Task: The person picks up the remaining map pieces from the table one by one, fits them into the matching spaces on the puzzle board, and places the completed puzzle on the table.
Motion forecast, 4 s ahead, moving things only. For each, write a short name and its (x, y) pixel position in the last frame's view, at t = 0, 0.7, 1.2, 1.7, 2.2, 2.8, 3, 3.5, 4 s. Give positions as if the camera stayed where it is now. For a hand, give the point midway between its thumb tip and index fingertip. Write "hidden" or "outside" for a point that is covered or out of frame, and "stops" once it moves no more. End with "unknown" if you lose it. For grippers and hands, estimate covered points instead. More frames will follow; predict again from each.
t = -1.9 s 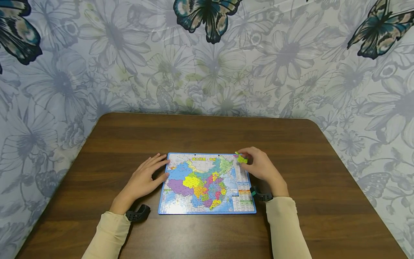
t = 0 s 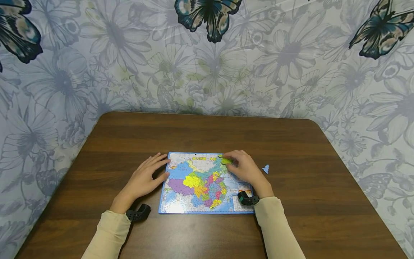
right hand: (224, 162) (223, 164) (222, 164) (221, 164) (221, 164) (228, 161) (231, 159) (237, 158) (243, 157)

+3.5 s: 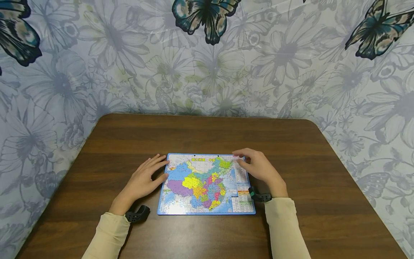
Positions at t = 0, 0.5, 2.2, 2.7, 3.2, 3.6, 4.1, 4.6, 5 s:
small blue map puzzle piece: (265, 170) (265, 170) (265, 170) (265, 169) (263, 168) (262, 167) (261, 167) (260, 165) (258, 165)
right hand: (235, 159) (242, 158) (264, 158) (264, 164) (261, 167) (260, 165) (262, 166) (261, 165) (259, 164)

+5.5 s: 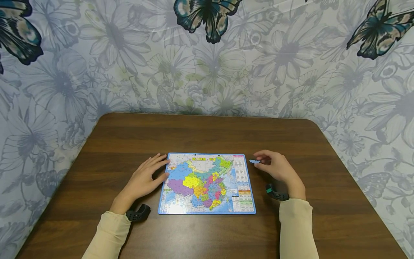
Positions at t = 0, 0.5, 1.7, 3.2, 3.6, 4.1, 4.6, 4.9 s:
small blue map puzzle piece: (255, 162) (250, 162) (237, 164) (227, 169) stops
right hand: (256, 161) (250, 162) (236, 165) (225, 172) stops

